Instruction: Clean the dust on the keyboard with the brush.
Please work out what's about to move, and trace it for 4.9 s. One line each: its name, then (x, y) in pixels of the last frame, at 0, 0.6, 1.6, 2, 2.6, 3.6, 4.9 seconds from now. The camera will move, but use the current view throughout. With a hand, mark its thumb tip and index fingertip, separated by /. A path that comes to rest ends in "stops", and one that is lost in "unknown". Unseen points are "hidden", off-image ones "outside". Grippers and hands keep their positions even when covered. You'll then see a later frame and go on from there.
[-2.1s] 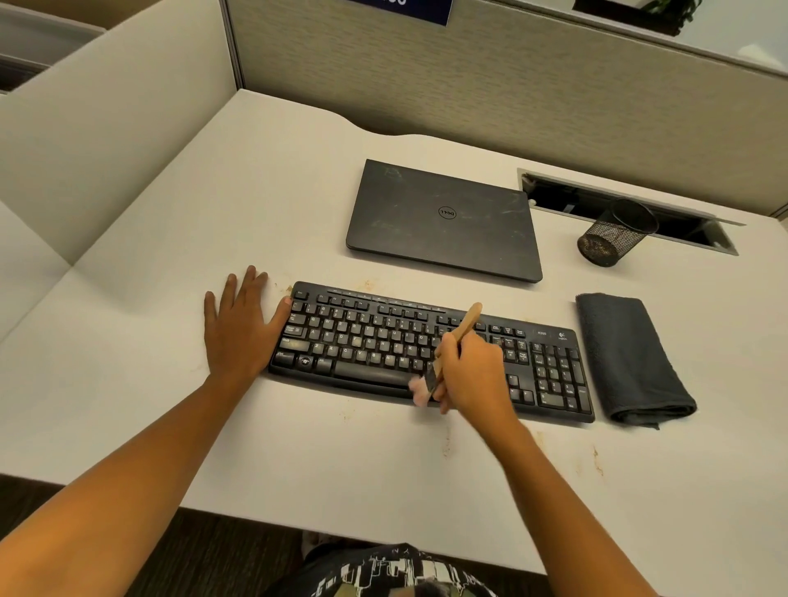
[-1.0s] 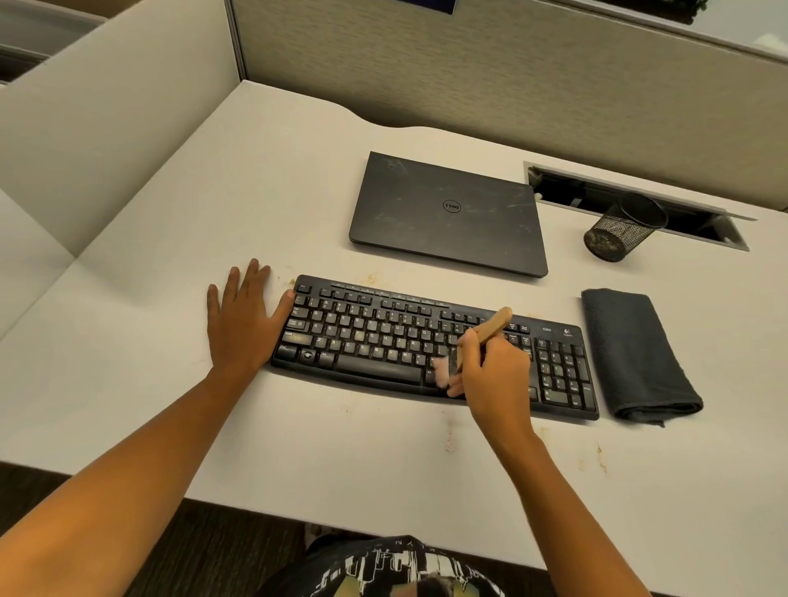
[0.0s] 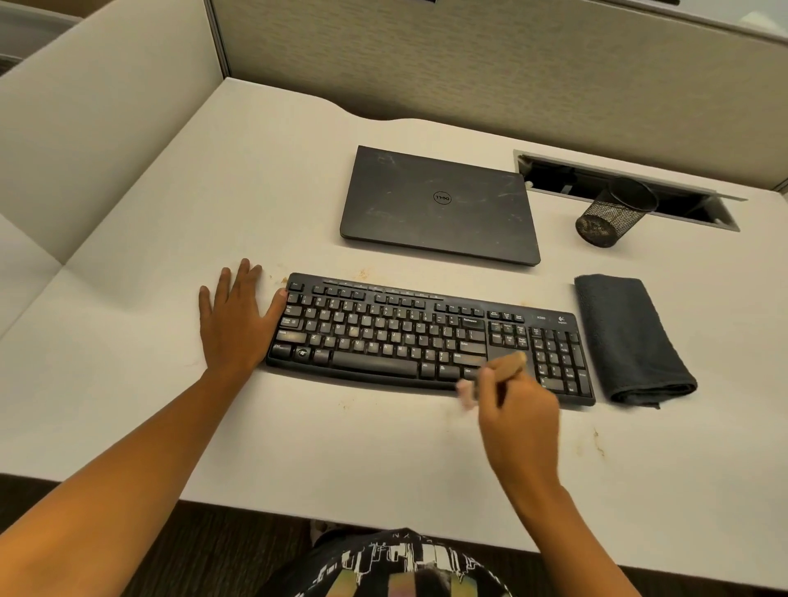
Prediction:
wooden brush with pink bristles: (490, 374) (496, 340) (496, 362) (510, 372) (494, 349) (548, 382) (539, 338)
right hand: (484, 366)/(472, 391) (496, 324)/(487, 353) (492, 351)/(481, 366) (508, 360)/(494, 375) (486, 353)/(495, 355) (554, 369)/(532, 383) (539, 330)/(532, 358)

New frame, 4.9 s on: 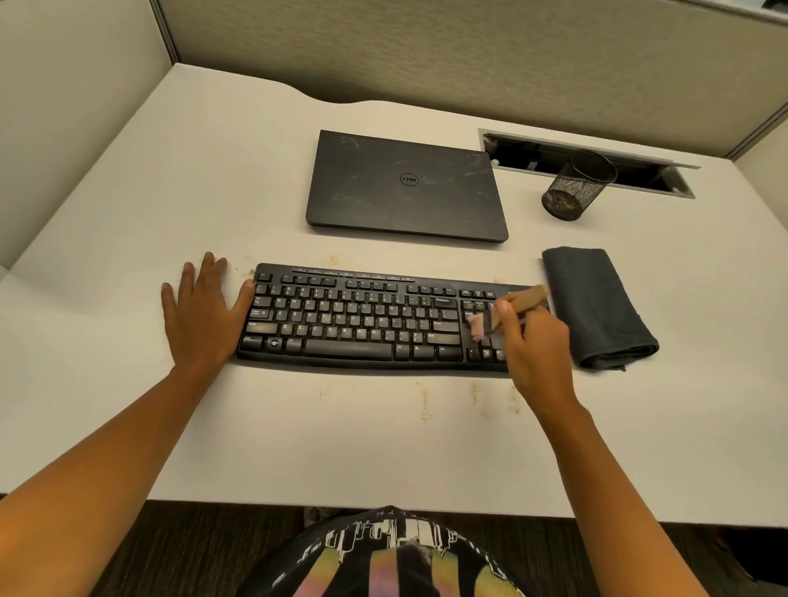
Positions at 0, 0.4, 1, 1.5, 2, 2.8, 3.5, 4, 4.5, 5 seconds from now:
wooden brush with pink bristles: (507, 310) (504, 306) (490, 344) (493, 354) (509, 278) (497, 293) (512, 342) (518, 312) (488, 296) (472, 322)
right hand: (506, 303)/(501, 330) (506, 296)/(501, 324) (490, 341)/(483, 338) (490, 352)/(485, 337) (510, 264)/(505, 283) (501, 276)/(500, 303) (508, 308)/(509, 343) (517, 296)/(513, 328) (488, 284)/(479, 297) (470, 316)/(464, 300)

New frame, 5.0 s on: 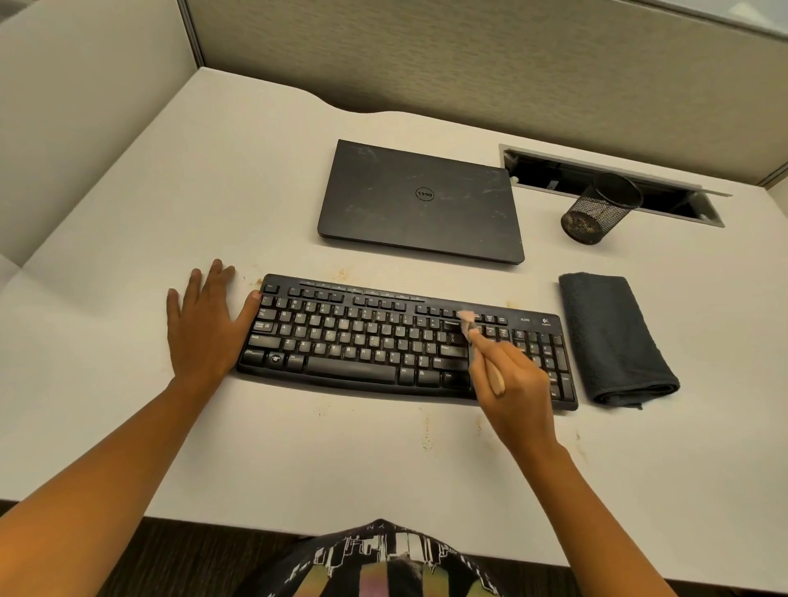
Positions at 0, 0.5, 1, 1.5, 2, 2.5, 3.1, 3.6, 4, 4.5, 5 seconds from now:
wooden brush with pink bristles: (481, 351) (490, 344) (499, 339) (535, 320) (487, 345) (476, 359) (480, 360) (522, 300) (522, 313) (526, 306) (544, 310)
right hand: (479, 345)/(474, 326) (489, 342)/(481, 326) (508, 334)/(501, 319) (541, 309)/(525, 299) (485, 352)/(481, 331) (475, 365)/(476, 340) (479, 372)/(480, 343) (520, 294)/(517, 280) (517, 306)/(500, 310) (526, 303)/(514, 301) (556, 303)/(541, 304)

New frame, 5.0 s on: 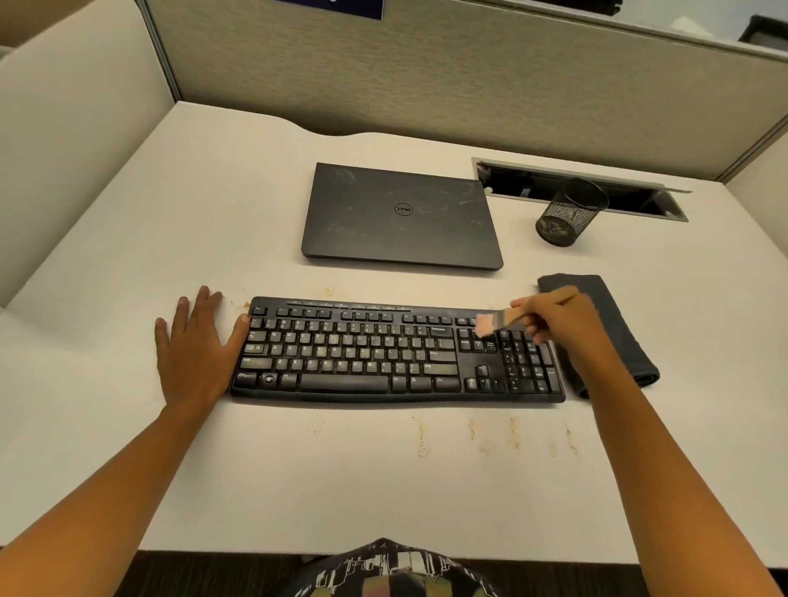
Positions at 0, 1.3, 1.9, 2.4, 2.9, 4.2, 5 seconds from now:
wooden brush with pink bristles: (524, 311) (510, 360) (546, 422) (530, 335) (576, 342) (573, 327) (593, 302)
left hand: (239, 317)/(214, 297) (239, 317)/(215, 298) (239, 317)/(215, 297) (239, 317)/(215, 298) (239, 317)/(215, 298) (238, 316)/(215, 298) (389, 325)/(374, 288)
right hand: (535, 305)/(521, 307) (508, 366)/(504, 341) (540, 398)/(534, 421) (535, 331)/(524, 351) (580, 330)/(562, 348) (579, 310)/(561, 330) (598, 285)/(589, 300)

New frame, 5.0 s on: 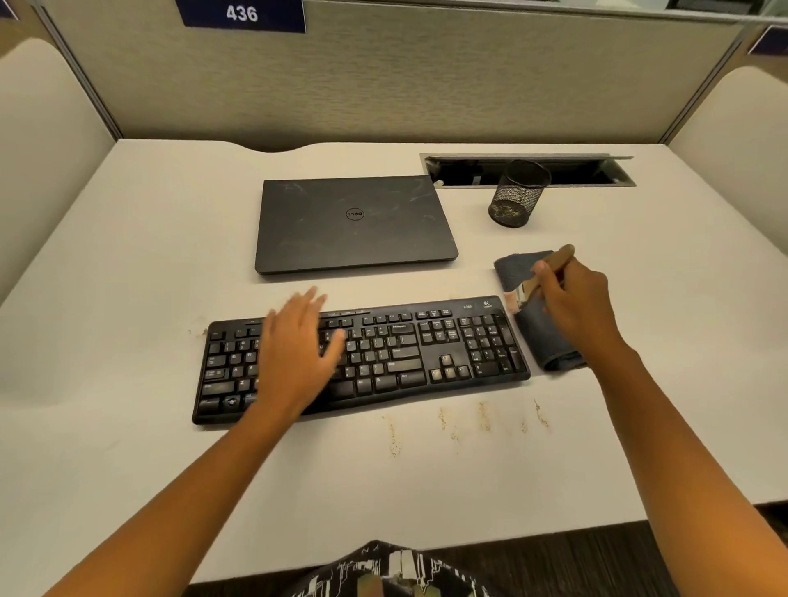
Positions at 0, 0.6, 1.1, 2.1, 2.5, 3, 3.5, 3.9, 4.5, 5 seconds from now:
wooden brush with pink bristles: (539, 277) (541, 352) (545, 305) (563, 389) (562, 394) (501, 396) (499, 382) (439, 391) (485, 372) (471, 397)
left hand: (346, 329)/(328, 295) (399, 345)/(376, 305) (397, 346)/(375, 307) (395, 346)/(375, 308) (395, 346)/(374, 309) (384, 340)/(373, 308) (381, 338)/(373, 307) (383, 338)/(375, 310) (390, 341)/(375, 305) (391, 341)/(376, 305)
right hand: (539, 259)/(537, 276) (539, 314)/(535, 345) (549, 293)/(539, 307) (568, 382)/(549, 388) (573, 390)/(552, 388) (503, 395)/(484, 393) (505, 378)/(488, 378) (438, 383)/(426, 396) (483, 368)/(473, 370) (470, 406)/(459, 391)

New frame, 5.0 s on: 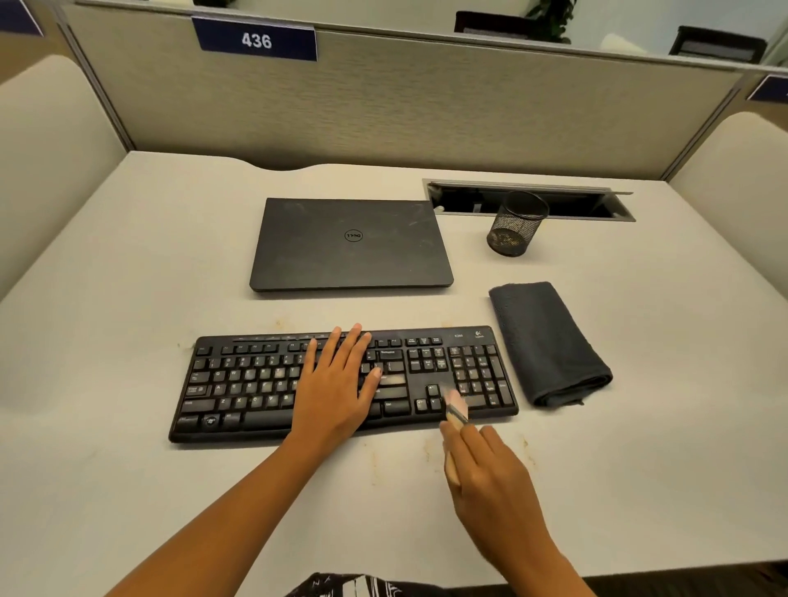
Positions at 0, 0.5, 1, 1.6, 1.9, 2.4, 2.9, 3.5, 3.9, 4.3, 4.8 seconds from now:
wooden brush with pink bristles: (454, 431) (444, 414) (465, 314) (474, 320) (490, 352) (484, 340) (480, 325) (491, 323) (499, 319) (511, 332) (510, 352)
right hand: (452, 442)/(444, 424) (438, 437)/(438, 412) (467, 308)/(457, 317) (479, 306)/(475, 334) (492, 324)/(488, 354) (490, 316)/(483, 344) (486, 310)/(477, 333) (501, 303)/(491, 331) (503, 299)/(501, 329) (518, 302)/(504, 329) (515, 322)/(507, 341)

